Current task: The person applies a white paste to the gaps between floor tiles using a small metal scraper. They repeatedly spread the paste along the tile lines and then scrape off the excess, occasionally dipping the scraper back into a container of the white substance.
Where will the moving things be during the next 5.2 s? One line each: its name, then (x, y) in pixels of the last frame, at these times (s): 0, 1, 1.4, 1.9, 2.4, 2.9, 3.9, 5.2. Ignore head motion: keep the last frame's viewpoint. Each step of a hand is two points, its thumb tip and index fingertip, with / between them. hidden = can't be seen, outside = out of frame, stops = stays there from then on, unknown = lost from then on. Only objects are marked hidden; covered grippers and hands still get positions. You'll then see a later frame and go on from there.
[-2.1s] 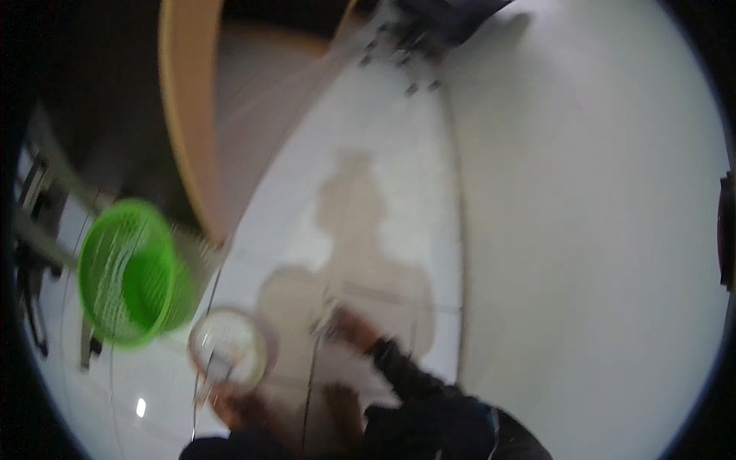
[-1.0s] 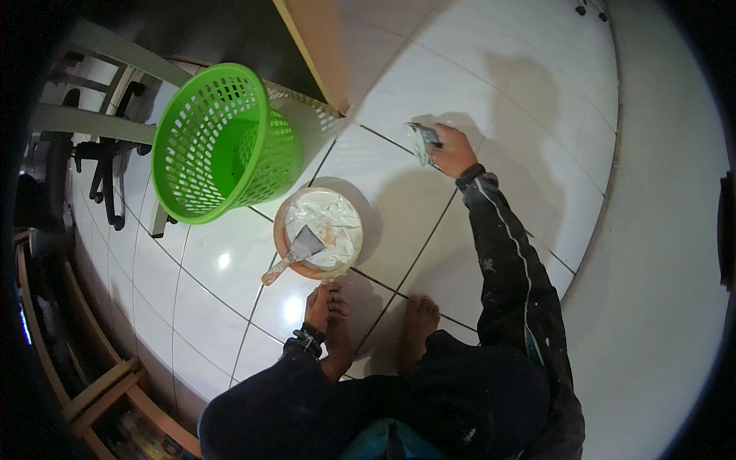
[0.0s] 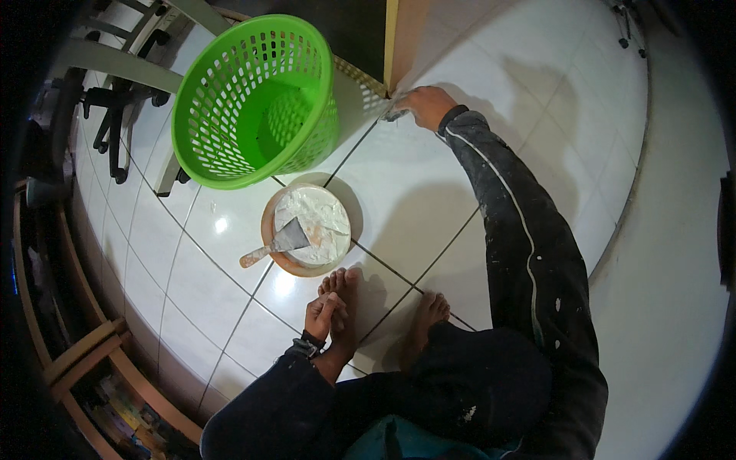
small flat metal scraper: (396, 112) (468, 133) (440, 164) (409, 115) (473, 159) (507, 183) (419, 137) (485, 161)
left hand: (328, 296)/(340, 308) (375, 305)/(373, 302) (370, 305)/(367, 303) (365, 305)/(367, 304) (366, 295)/(366, 296) (367, 292)/(369, 293) (362, 289)/(363, 289) (354, 285)/(359, 286)
right hand: (421, 109)/(398, 105) (481, 158)/(473, 140) (454, 181)/(441, 168) (430, 108)/(410, 109) (488, 165)/(472, 166) (518, 190)/(507, 176) (443, 142)/(424, 134) (500, 169)/(484, 168)

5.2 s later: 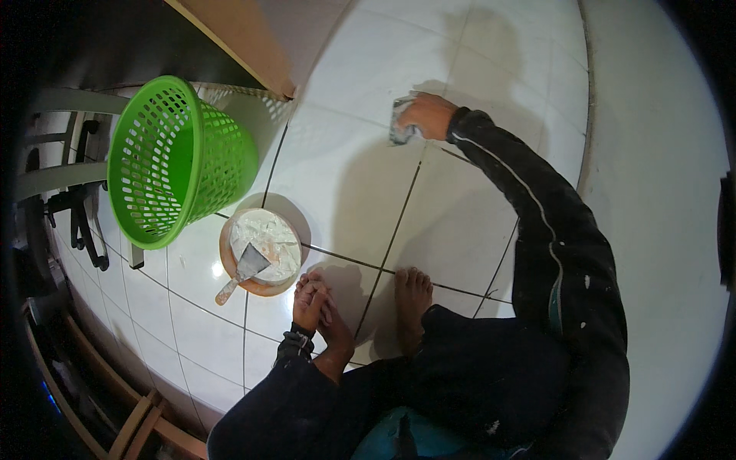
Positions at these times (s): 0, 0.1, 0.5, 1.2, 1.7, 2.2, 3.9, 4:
small flat metal scraper: (401, 122) (424, 126) (440, 159) (388, 87) (440, 130) (395, 196) (471, 156) (469, 149)
right hand: (420, 124)/(403, 129) (443, 130)/(424, 133) (457, 166)/(441, 159) (409, 86)/(389, 88) (459, 145)/(443, 133) (409, 210)/(397, 196) (491, 172)/(472, 159) (489, 169)/(470, 153)

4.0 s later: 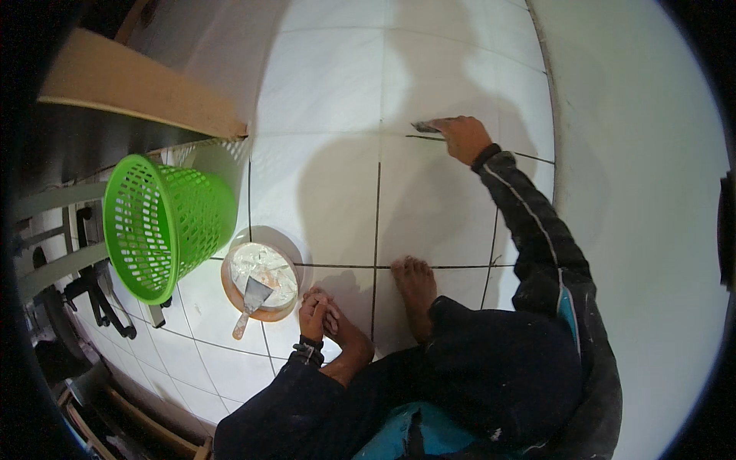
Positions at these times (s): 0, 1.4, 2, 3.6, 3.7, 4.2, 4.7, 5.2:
small flat metal scraper: (427, 127) (416, 147) (393, 124) (435, 147) (439, 149) (385, 134) (411, 139) (374, 97)
right hand: (452, 140)/(429, 131) (435, 147)/(414, 146) (412, 130)/(391, 131) (454, 147)/(433, 146) (457, 150)/(435, 151) (411, 136)/(387, 137) (431, 133)/(409, 144) (394, 104)/(375, 94)

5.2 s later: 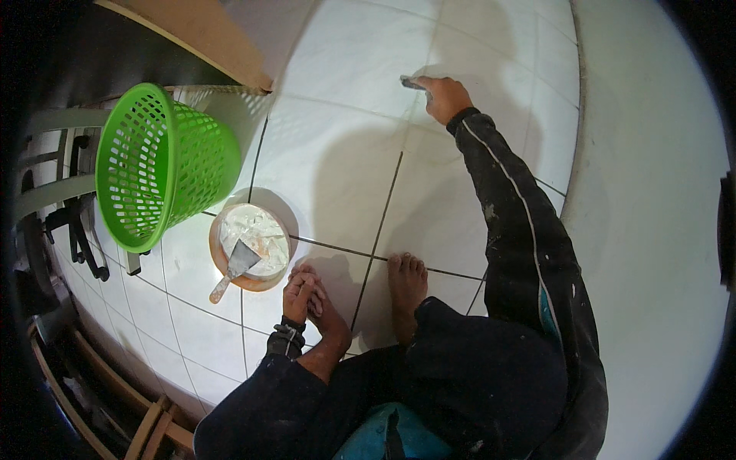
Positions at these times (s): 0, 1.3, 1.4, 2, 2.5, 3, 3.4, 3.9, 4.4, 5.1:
small flat metal scraper: (413, 84) (448, 160) (452, 138) (500, 160) (475, 165) (458, 140) (523, 174) (550, 166) (531, 198) (526, 177)
left hand: (309, 279)/(316, 281) (306, 276)/(312, 278) (307, 275)/(313, 277) (303, 275)/(310, 276) (302, 274)/(310, 275) (300, 273)/(308, 274) (300, 274)/(308, 274) (297, 271)/(306, 273) (295, 271)/(302, 274) (292, 267)/(301, 272)
right hand: (431, 96)/(414, 82) (471, 167)/(450, 155) (470, 146)/(450, 139) (520, 168)/(496, 165) (484, 186)/(473, 161) (483, 148)/(459, 148) (535, 181)/(516, 174) (552, 176)/(552, 160) (541, 215)/(531, 194) (532, 198)/(530, 180)

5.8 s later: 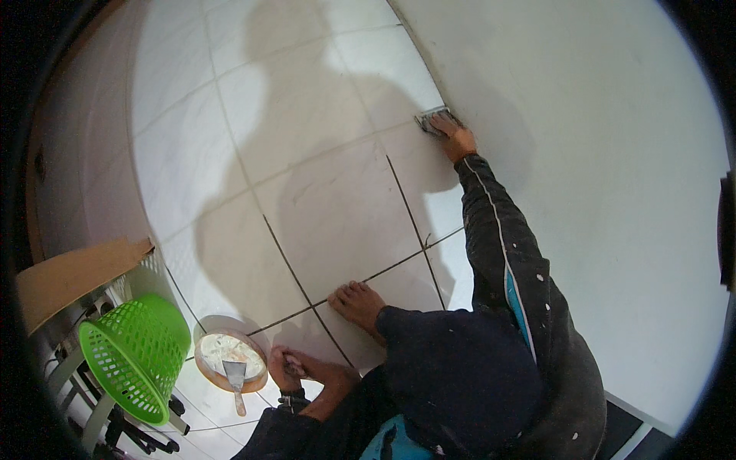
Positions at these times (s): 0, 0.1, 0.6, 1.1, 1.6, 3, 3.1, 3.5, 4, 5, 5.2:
small flat metal scraper: (434, 121) (431, 131) (433, 104) (396, 139) (386, 155) (262, 225) (265, 218) (276, 201) (284, 251) (294, 211) (259, 198)
left hand: (273, 353)/(284, 351) (273, 354)/(283, 351) (274, 353)/(284, 349) (275, 353)/(284, 349) (274, 353)/(285, 350) (279, 353)/(288, 348) (278, 352)/(288, 346) (280, 354)/(290, 347) (302, 368)/(305, 365) (316, 370)/(315, 366) (314, 368)/(314, 363)
right hand: (444, 135)/(428, 118) (446, 140)/(428, 123) (438, 111)/(438, 97) (412, 149)/(395, 135) (408, 156)/(379, 151) (291, 219)/(266, 230) (293, 216)/(270, 229) (300, 201)/(277, 204) (302, 259)/(278, 258) (316, 203)/(285, 214) (283, 193)/(262, 196)

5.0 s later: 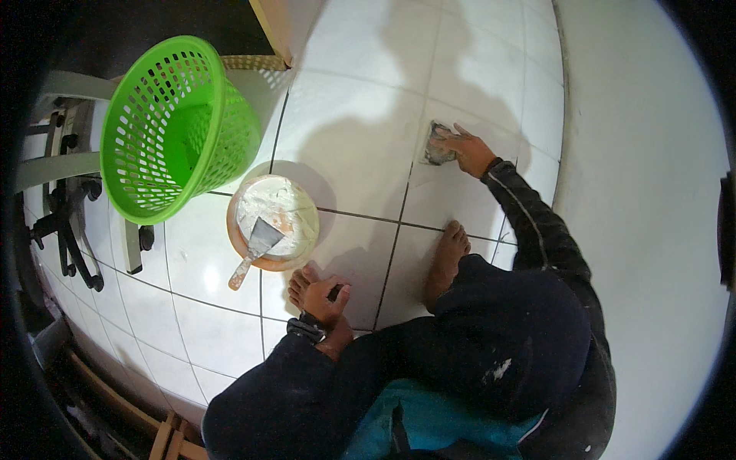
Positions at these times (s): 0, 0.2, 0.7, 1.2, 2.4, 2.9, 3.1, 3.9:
small flat metal scraper: (438, 143) (427, 110) (411, 181) (431, 220) (408, 115) (403, 235) (401, 186) (401, 172)
left hand: (347, 287)/(346, 284) (348, 283)/(347, 279) (345, 287)/(346, 283) (352, 291)/(348, 287) (330, 290)/(330, 285) (325, 293)/(325, 287) stops
right hand: (459, 150)/(430, 138) (450, 122)/(431, 111) (431, 193)/(404, 183) (436, 226)/(440, 210) (432, 126)/(412, 113) (422, 237)/(397, 231) (430, 194)/(402, 190) (416, 189)/(401, 171)

